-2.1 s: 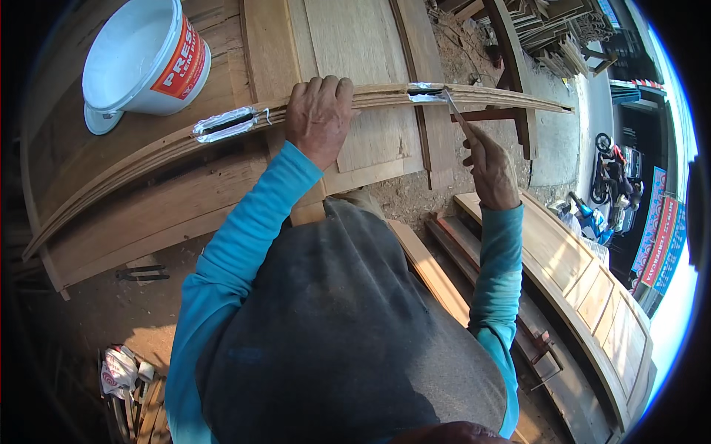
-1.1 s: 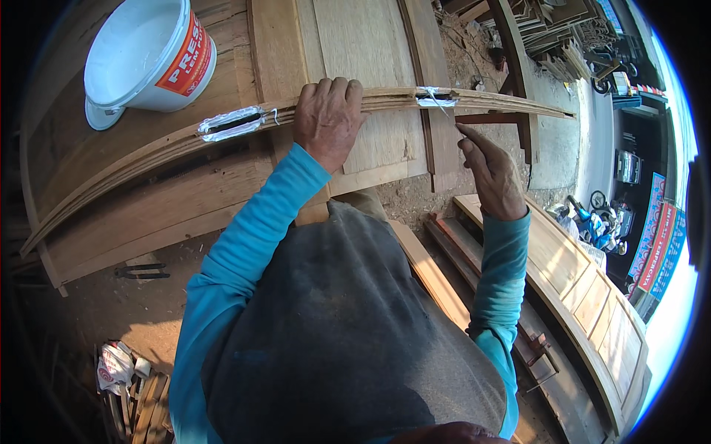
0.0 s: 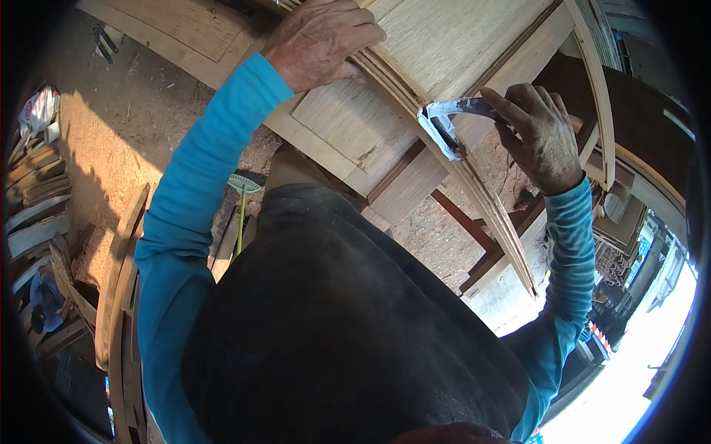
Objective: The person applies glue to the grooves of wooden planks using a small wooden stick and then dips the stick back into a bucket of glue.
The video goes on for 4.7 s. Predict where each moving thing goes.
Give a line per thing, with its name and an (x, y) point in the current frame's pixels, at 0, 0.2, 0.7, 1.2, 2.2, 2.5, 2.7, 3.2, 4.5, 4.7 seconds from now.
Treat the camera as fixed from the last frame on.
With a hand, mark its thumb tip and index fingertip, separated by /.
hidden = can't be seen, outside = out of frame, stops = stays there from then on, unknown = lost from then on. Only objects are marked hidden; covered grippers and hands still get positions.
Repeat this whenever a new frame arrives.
small flat wooden glue stick: (472, 107) (471, 110) (492, 132) (473, 131) (481, 125) (489, 139) (489, 140) (474, 132) (458, 137) (458, 134)
right hand: (502, 114)/(487, 93) (509, 118)/(489, 95) (525, 139)/(505, 118) (515, 145)/(492, 117) (501, 128)/(507, 126) (509, 140)/(511, 137) (507, 145)/(510, 141) (489, 137)/(489, 134) (470, 148)/(466, 126) (469, 142)/(467, 122)

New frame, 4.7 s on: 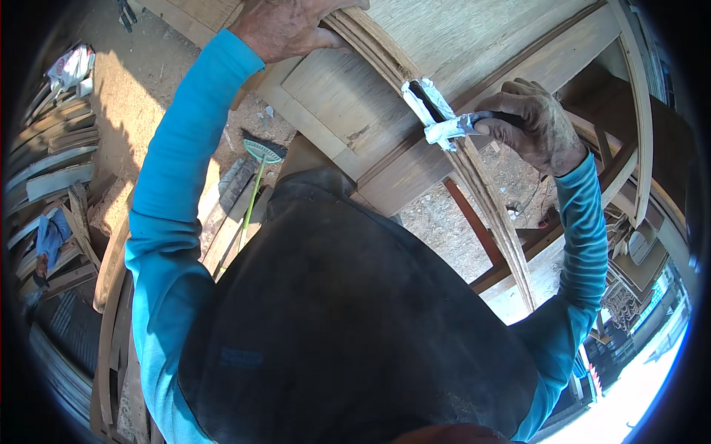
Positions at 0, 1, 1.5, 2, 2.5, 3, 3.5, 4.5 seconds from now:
long grooved wooden plank: (358, 30) (359, 30) (361, 29) (363, 30) (370, 32) (372, 33) (367, 33) (367, 43)
small flat wooden glue stick: (469, 124) (492, 105) (486, 57) (500, 143) (493, 158) (494, 165) (470, 167) (424, 135)
left hand: (355, 42)/(362, 2) (352, 42)/(365, 1) (348, 43)/(364, 3) (353, 41)/(366, 1) (359, 42)/(371, 1) (360, 43)/(372, 2) (349, 37)/(376, 3) (344, 58)/(381, 18)
right hand: (479, 135)/(482, 112) (509, 111)/(528, 99) (504, 77)/(525, 69) (521, 146)/(530, 143) (520, 190)/(519, 162) (528, 189)/(527, 174) (489, 205)/(489, 194) (422, 176)/(420, 175)

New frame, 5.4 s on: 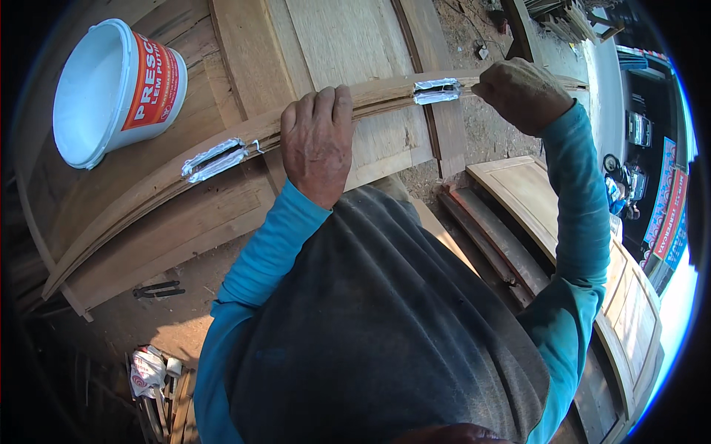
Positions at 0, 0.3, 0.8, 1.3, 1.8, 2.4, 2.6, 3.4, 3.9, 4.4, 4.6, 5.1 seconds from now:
long grooved wooden plank: (355, 100) (358, 101) (356, 102) (357, 102) (351, 96) (353, 97) (353, 95) (308, 114) stops
small flat wooden glue stick: (467, 87) (449, 104) (459, 100) (448, 95) (453, 96) (447, 98) (423, 106) (456, 103) (412, 1) (102, 88) (124, 88) (108, 73)
left hand: (349, 123)/(344, 85) (350, 125)/(346, 88) (349, 127)/(345, 91) (348, 127)/(345, 92) (344, 116)/(339, 74) (346, 114)/(341, 73) (346, 114)/(340, 72) (118, 149)/(86, 151) (77, 138)/(82, 119) (81, 149)/(81, 129) (86, 138)/(81, 124) (84, 143)/(83, 123)
right hand: (479, 90)/(484, 90) (466, 100)/(470, 105) (475, 104)/(485, 109) (455, 108)/(460, 108) (463, 117)/(464, 107) (455, 129)/(451, 121) (447, 128)/(442, 125) (479, 93)/(452, 93) (430, 17)/(413, 0) (107, 65)/(108, 57) (124, 76)/(125, 61) (103, 56)/(121, 41)

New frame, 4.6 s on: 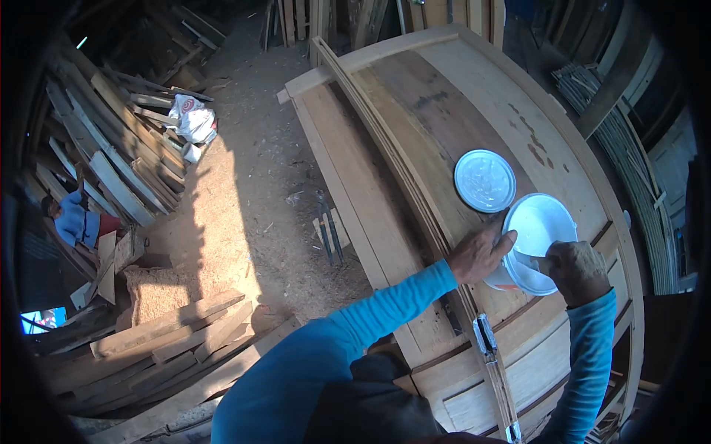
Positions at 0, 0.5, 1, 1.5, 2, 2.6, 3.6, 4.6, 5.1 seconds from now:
small flat wooden glue stick: (535, 263) (552, 259) (559, 267) (556, 254) (534, 256) (541, 246) (577, 250) (548, 275) (535, 257)
left hand: (517, 235)/(517, 211) (515, 232)/(515, 210) (498, 220)/(496, 207) (418, 228)/(423, 208) (401, 256)/(405, 238) (385, 265)/(387, 250) (379, 274)/(383, 262) (415, 297)/(422, 287) (402, 291)/(407, 281)
right hand: (544, 267)/(551, 264) (566, 264)/(567, 269) (558, 289)/(572, 276) (557, 273)/(560, 267) (548, 273)/(551, 264) (553, 259)/(556, 243) (578, 276)/(577, 276) (551, 299)/(565, 280) (547, 264)/(548, 259)

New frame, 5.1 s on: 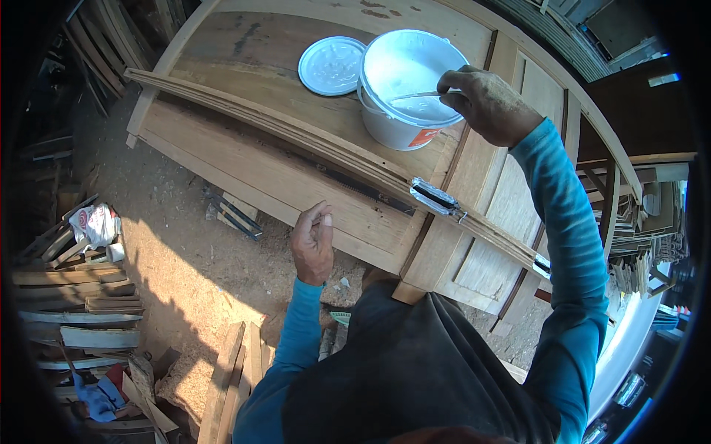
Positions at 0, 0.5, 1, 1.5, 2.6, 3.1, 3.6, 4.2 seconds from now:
long grooved wooden plank: (491, 233) (491, 233) (491, 233) (491, 233) (491, 233) (521, 255) (528, 258) (524, 272)
small flat wooden glue stick: (424, 94) (409, 87) (411, 93) (457, 83) (625, 347) (609, 341) (607, 336) (604, 332)
left hand: (326, 217)/(325, 204) (322, 220)/(322, 208) (314, 230)/(312, 216) (311, 230)/(310, 218) (564, 316)/(578, 303) (580, 306)/(598, 286) (577, 303)/(587, 292) (572, 303)/(586, 294)
right hand: (441, 93)/(439, 88) (426, 97)/(419, 84) (415, 90)/(421, 88) (473, 88)/(465, 91) (625, 352)/(626, 342) (608, 348)/(605, 342) stops

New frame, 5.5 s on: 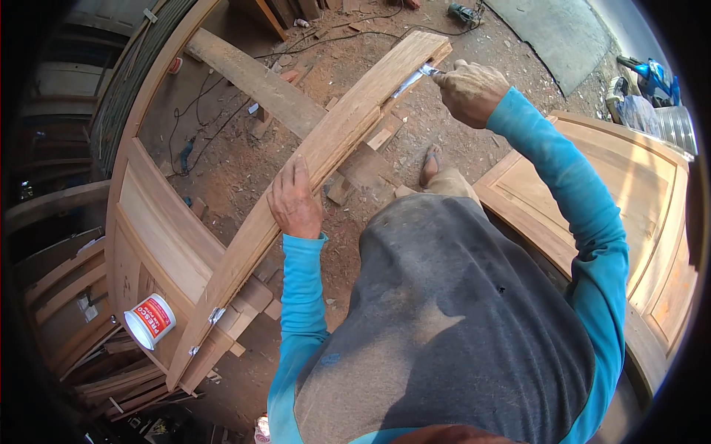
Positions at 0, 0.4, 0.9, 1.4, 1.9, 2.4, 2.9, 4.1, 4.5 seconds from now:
small flat wooden glue stick: (433, 72) (408, 101) (425, 78) (407, 83) (410, 78) (414, 72) (418, 67) (412, 85) (402, 109)
right hand: (446, 92)/(443, 88) (432, 106)/(432, 106) (441, 97)/(435, 97) (431, 86)/(433, 87) (422, 70)/(429, 69) (425, 65)/(429, 63) (437, 72)/(440, 73) (432, 120)/(422, 95) (414, 148)/(403, 122)

